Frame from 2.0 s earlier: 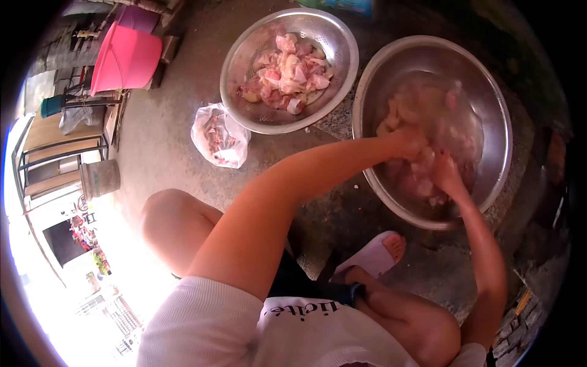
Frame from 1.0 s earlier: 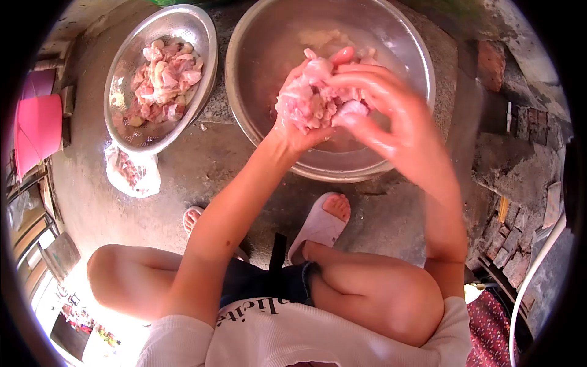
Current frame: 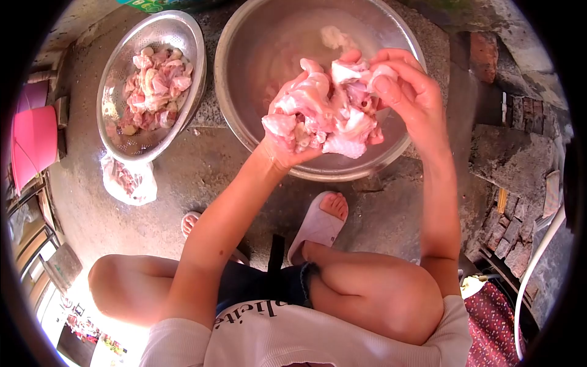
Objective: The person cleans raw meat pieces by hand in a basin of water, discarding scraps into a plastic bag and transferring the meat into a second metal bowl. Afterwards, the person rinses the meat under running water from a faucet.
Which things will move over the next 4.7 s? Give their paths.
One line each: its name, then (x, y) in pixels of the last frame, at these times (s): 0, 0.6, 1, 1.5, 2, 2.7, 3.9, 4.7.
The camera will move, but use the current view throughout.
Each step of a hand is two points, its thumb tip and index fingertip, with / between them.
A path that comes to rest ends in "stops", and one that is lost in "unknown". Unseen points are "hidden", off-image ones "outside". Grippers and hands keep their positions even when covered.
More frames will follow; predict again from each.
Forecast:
first handful of raw meat pieces: (326, 108) (326, 105) (322, 107) (323, 112) (336, 126) (307, 122) (291, 108) (357, 92)
left hand: (310, 63)/(354, 58) (322, 69)/(352, 49) (341, 90)/(361, 62) (324, 74)/(361, 64) (349, 99)/(367, 109) (323, 107)/(335, 102) (268, 78)/(315, 62) (351, 53)/(376, 34)
right hand: (377, 78)/(370, 70) (395, 89)/(390, 81) (362, 115)/(361, 105) (366, 115)/(369, 110) (380, 93)/(383, 92) (342, 58)/(332, 49) (362, 110)/(358, 121) (456, 110)/(416, 96)

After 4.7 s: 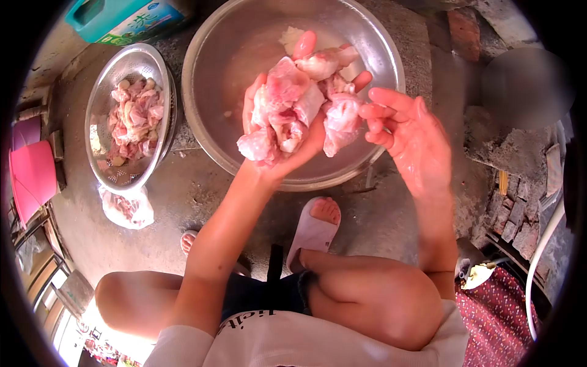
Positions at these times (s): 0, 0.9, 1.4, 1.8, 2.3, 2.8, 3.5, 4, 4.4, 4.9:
first handful of raw meat pieces: (301, 103) (145, 129) (206, 137) (245, 99) (71, 104) (119, 124) hidden hidden hidden hidden
second handful of raw meat pieces with fatty skin: hidden hidden hidden hidden (280, 99) (280, 99) (306, 128) (281, 100) (270, 111) (286, 110)
left hand: (286, 63)/(317, 33) (158, 123)/(157, 122) (182, 103)/(196, 84) (215, 72)/(256, 38) (73, 64)/(83, 57) (202, 78)/(183, 66) (293, 124)/(294, 113) (248, 77)/(298, 73) (247, 79)/(287, 58) (235, 81)/(286, 50)
right hand: (423, 99)/(374, 92) (99, 216)/(91, 216) (114, 160)/(99, 151) (295, 130)/(287, 100) (381, 76)/(379, 61) (313, 48)/(308, 29) (320, 123)/(307, 103) (291, 133)/(277, 79) (355, 77)/(344, 63) (356, 85)/(328, 81)

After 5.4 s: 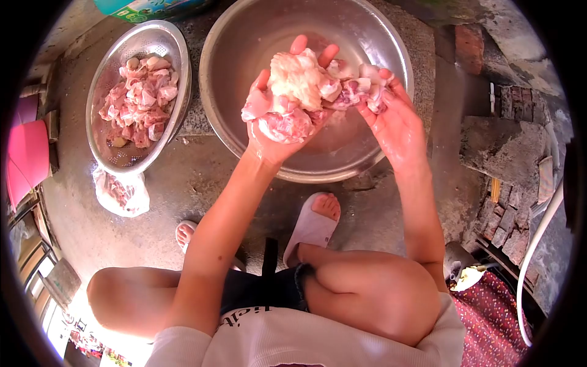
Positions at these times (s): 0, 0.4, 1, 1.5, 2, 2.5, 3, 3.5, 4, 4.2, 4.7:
second handful of raw meat pieces with fatty skin: (307, 95) (318, 95) (320, 101) (332, 106) (343, 104) (337, 108) (333, 110) (327, 100) (328, 97) (329, 95) (326, 92)
small dark pink meat piece: hidden hidden hidden hidden hidden hidden hidden (350, 123) (360, 122) (376, 132) (402, 122)
left hand: (269, 65)/(305, 37) (289, 63)/(326, 41) (305, 63)/(347, 53) (304, 68)/(355, 66) (289, 67)/(340, 51) (297, 66)/(360, 66) (292, 66)/(360, 69) (277, 56)/(348, 53) (272, 52)/(348, 51) (274, 50)/(351, 49) (275, 56)/(351, 53)
right hand: (391, 92)/(379, 72) (370, 88)/(375, 58) (353, 110)/(347, 68) (370, 74)/(365, 65) (443, 66)/(414, 54) (410, 67)/(392, 57) (400, 70)/(388, 63) (369, 136)/(365, 116) (385, 125)/(384, 123) (401, 125)/(408, 120) (424, 104)/(400, 87)

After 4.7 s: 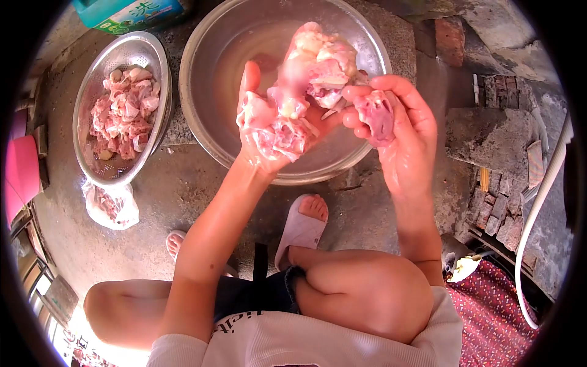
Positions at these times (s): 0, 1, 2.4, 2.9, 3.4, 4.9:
second handful of raw meat pieces with fatty skin: (298, 92) (134, 95) (120, 111) hidden hidden hidden
left hand: (248, 61)/(323, 52) (107, 105)/(145, 54) (332, 97)/(340, 81) (314, 80)/(321, 72) (329, 83)/(333, 73) (333, 98)/(329, 85)
right hand: (397, 96)/(372, 81) (365, 104)/(358, 71) (361, 104)/(376, 46) (352, 97)/(364, 85) (360, 102)/(359, 69) (361, 104)/(354, 81)

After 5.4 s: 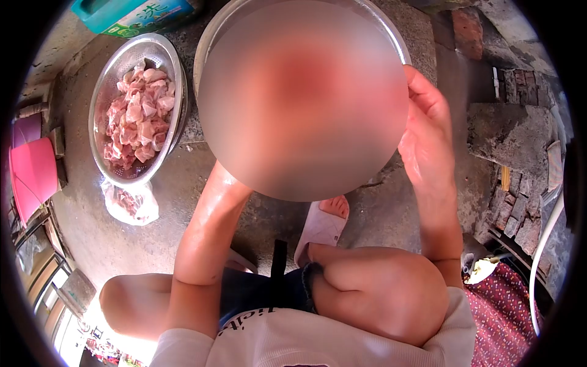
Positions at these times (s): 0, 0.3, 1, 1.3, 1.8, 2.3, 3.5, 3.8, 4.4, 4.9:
left hand: (337, 81)/(340, 70) (347, 100)/(347, 78) (341, 93)/(341, 85) (327, 73)/(342, 70) (342, 96)/(353, 84) (354, 108)/(350, 94) (337, 94)/(343, 86) (315, 77)/(323, 70) (351, 97)/(358, 81) (341, 98)/(342, 90)
right hand: (391, 97)/(374, 75) (390, 98)/(380, 73) (372, 109)/(367, 88) (389, 104)/(376, 84) (382, 108)/(378, 87) (398, 92)/(394, 72) (384, 104)/(383, 85) (384, 106)/(382, 85) (391, 106)/(389, 85) (388, 104)/(382, 92)

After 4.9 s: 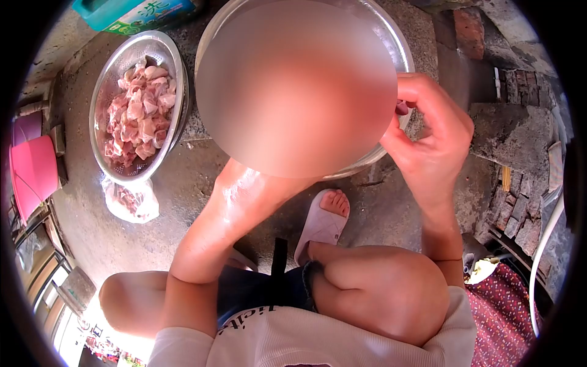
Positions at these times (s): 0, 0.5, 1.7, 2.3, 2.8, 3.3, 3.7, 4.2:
small dark pink meat piece: (401, 107) hidden (397, 106) hidden hidden (337, 108) (327, 96) (375, 122)
left hand: (342, 95)/(343, 87) (309, 69)/(309, 79) (351, 104)/(343, 105) (319, 75)/(323, 95) (367, 108)/(365, 96) (51, 212)/(62, 208) (113, 210)/(111, 206) (302, 139)/(316, 99)
right hand: (389, 101)/(383, 89) (381, 112)/(380, 99) (375, 110)/(370, 93) (388, 101)/(372, 68) (386, 99)/(393, 61) (334, 115)/(333, 80) (329, 107)/(326, 76) (388, 125)/(377, 75)

